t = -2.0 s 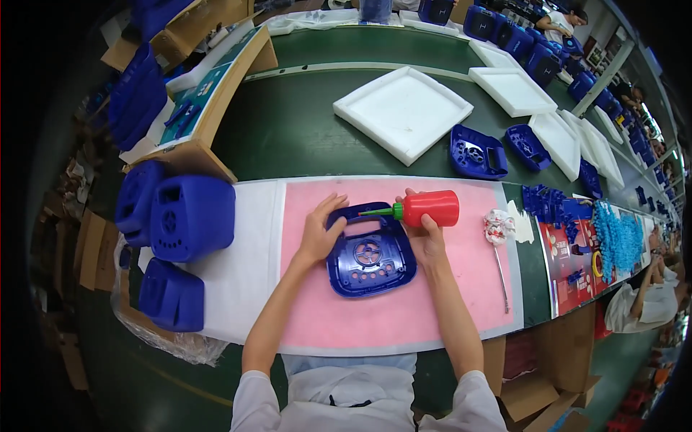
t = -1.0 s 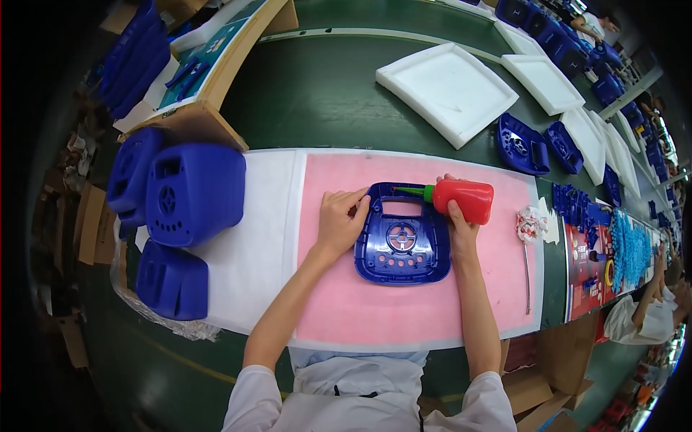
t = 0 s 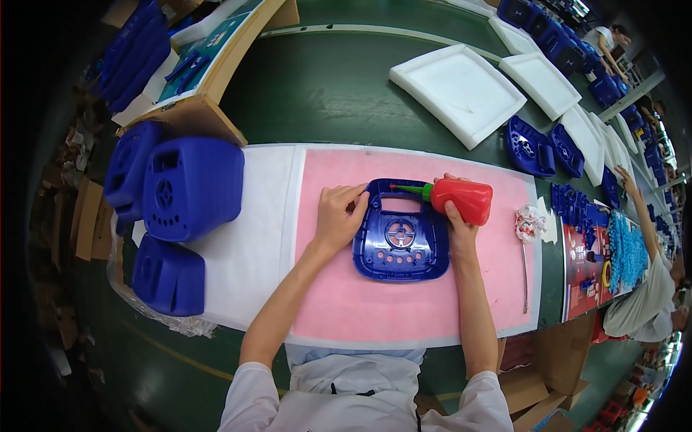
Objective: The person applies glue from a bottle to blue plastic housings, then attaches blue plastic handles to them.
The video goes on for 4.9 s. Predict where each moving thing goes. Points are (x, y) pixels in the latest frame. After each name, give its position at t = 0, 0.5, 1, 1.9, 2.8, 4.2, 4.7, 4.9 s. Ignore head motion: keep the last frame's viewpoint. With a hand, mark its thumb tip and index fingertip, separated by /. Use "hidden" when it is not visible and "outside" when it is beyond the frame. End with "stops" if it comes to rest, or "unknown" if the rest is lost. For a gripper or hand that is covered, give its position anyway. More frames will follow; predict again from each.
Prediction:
red glue bottle with green nozzle: (457, 199) (456, 199) (493, 194) (475, 199) (543, 209) (501, 232) stops
blue plastic handle: hidden hidden hidden hidden hidden (526, 219) (418, 186) (406, 191)
left hand: (368, 196)/(368, 188) (368, 196)/(367, 189) (367, 196)/(366, 188) (368, 196)/(367, 188) (369, 193)/(370, 185) (361, 194)/(363, 186) (371, 199)/(367, 177) (395, 225)/(387, 186)
right hand: (444, 200)/(457, 178) (443, 204)/(458, 178) (497, 194)/(491, 176) (461, 198)/(477, 179) (557, 216)/(533, 198) (515, 224)/(531, 202) (417, 184)/(424, 154) (405, 193)/(418, 159)

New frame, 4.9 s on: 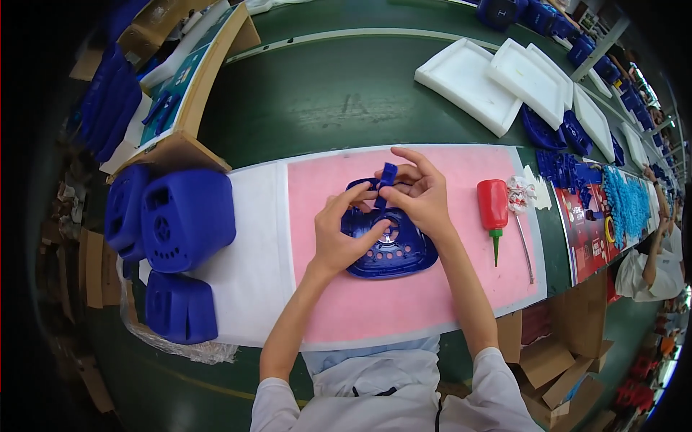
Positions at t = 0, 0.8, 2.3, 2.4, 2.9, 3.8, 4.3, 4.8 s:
blue plastic handle: (386, 185) (372, 202) (377, 183) (377, 182) (377, 183) (373, 183) (374, 185) (367, 193)
left hand: (382, 220)/(367, 184) (362, 211)/(358, 210) (366, 192)/(364, 178) (365, 191)/(364, 178) (368, 193)/(367, 177) (365, 193)/(362, 177) (364, 192)/(360, 173) (270, 208)/(280, 195)
right hand: (385, 187)/(392, 152) (387, 211)/(386, 194) (396, 190)/(393, 180) (396, 191)/(393, 180) (398, 190)/(394, 178) (399, 189)/(395, 178) (399, 192)/(393, 169) (390, 192)/(374, 171)

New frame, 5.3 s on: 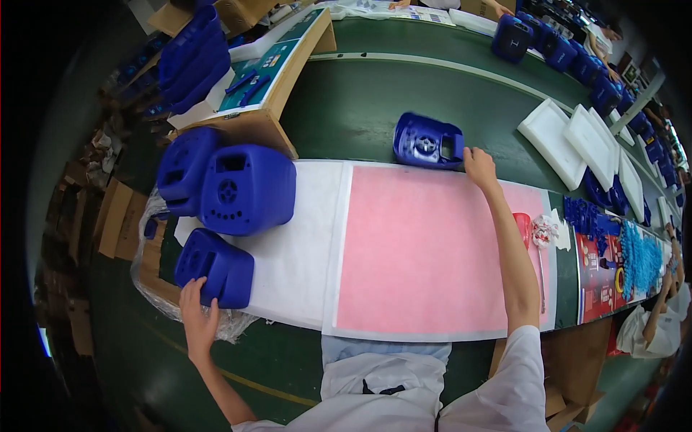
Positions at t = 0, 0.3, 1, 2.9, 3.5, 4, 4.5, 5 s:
red glue bottle with green nozzle: (523, 229) (523, 229) (510, 232) (472, 207) (496, 205) (497, 205) (488, 209) (488, 210)
blue plastic housing: (428, 144) (494, 136) stops
blue plastic housing: (209, 268) (207, 270) (385, 281) (427, 244) stops
blue plastic handle: (458, 148) (512, 153) stops
left hand: (211, 304)/(201, 281) (209, 304)/(197, 280) (359, 221)/(358, 229) (398, 217)/(403, 196) stops
right hand: (456, 153)/(463, 154) (505, 192)/(518, 195) (505, 225)/(506, 223) (462, 212)/(470, 190) (494, 208)/(496, 188) (493, 205)/(503, 188) (476, 211)/(488, 192) (474, 215)/(487, 194)

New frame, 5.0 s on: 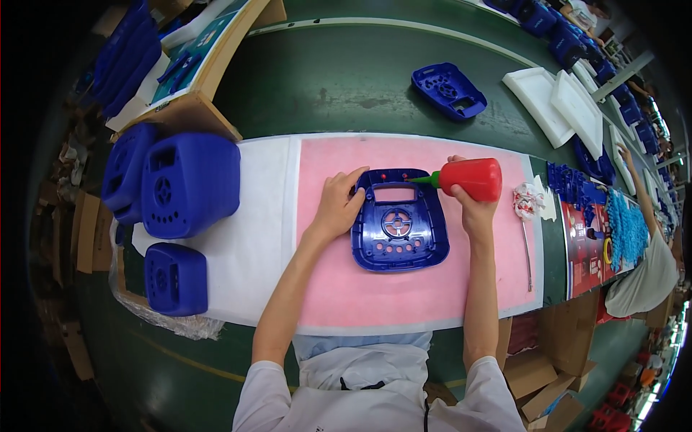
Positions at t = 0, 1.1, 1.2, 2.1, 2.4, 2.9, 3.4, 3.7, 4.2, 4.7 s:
red glue bottle with green nozzle: (467, 179) (505, 212) stops
blue plastic housing: (398, 219) (398, 219) (398, 219) (398, 219) (393, 225) (388, 106) stops
blue plastic handle: hidden hidden hidden (509, 142) (423, 155) (393, 173) (386, 185) (385, 185) (383, 185) (390, 185)
right hand: (450, 185)/(464, 160) (563, 181)/(560, 189) (563, 183)/(563, 185) (504, 161)/(499, 148) (421, 170)/(412, 160) (403, 182)/(403, 159) (400, 192)/(398, 175) (400, 193)/(397, 173) (399, 194)/(396, 173) (406, 191)/(405, 158)

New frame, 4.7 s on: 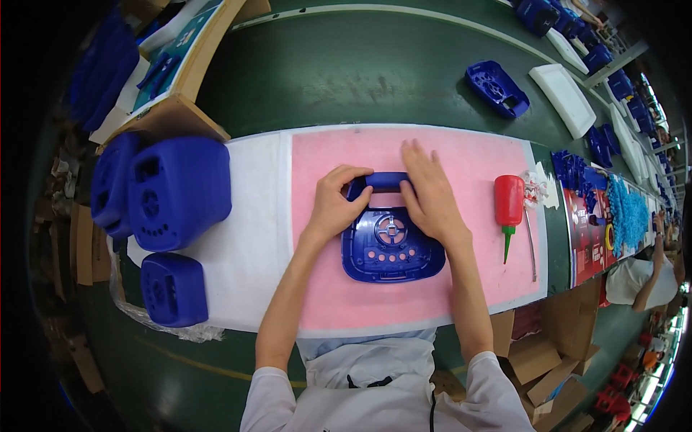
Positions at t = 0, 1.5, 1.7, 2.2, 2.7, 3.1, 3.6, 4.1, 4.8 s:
red glue bottle with green nozzle: (508, 204) (508, 204) (508, 204) (504, 205) (499, 167) (456, 181) (450, 182) (449, 183) (496, 175)
blue plastic housing: (170, 289) (170, 294) (136, 300) (238, 303) (392, 220) stops
blue plastic handle: (386, 180) (406, 120) stops
left hand: (368, 189)/(370, 173) (196, 319)/(178, 308) (166, 327)/(147, 316) (160, 350)/(154, 304) (364, 185)/(364, 165) (357, 190)/(360, 170) stops
right hand: (404, 188)/(402, 153) (487, 156)/(481, 159) (525, 179)/(526, 177) (489, 201)/(511, 205) (506, 169)/(480, 149) (445, 189)/(455, 159) (435, 188)/(450, 160) (432, 192)/(449, 162) (506, 179)/(488, 154)

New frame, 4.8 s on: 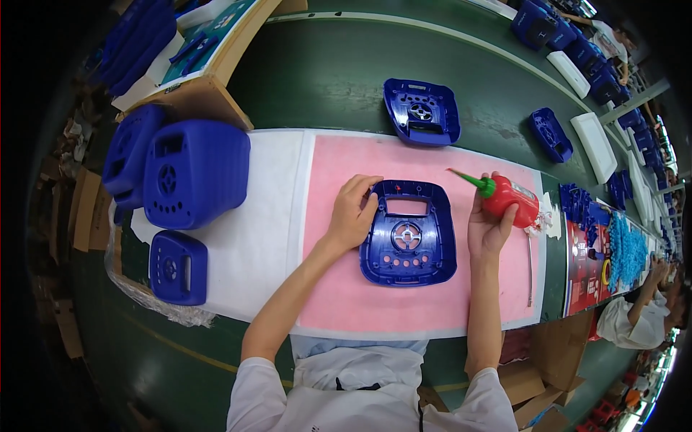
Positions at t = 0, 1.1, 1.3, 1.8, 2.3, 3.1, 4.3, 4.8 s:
red glue bottle with green nozzle: (507, 199) (479, 208) (474, 209) (528, 205) (495, 211) (512, 220) stops
blue plastic handle: hidden hidden hidden hidden hidden hidden (572, 215) (579, 182)
right hand: (516, 203)/(502, 178) (456, 211)/(480, 185) (450, 214)/(472, 186) (543, 214)/(524, 185) (493, 195)/(502, 216) (544, 190)/(542, 181) (572, 220)/(577, 215) (573, 197)/(576, 190)

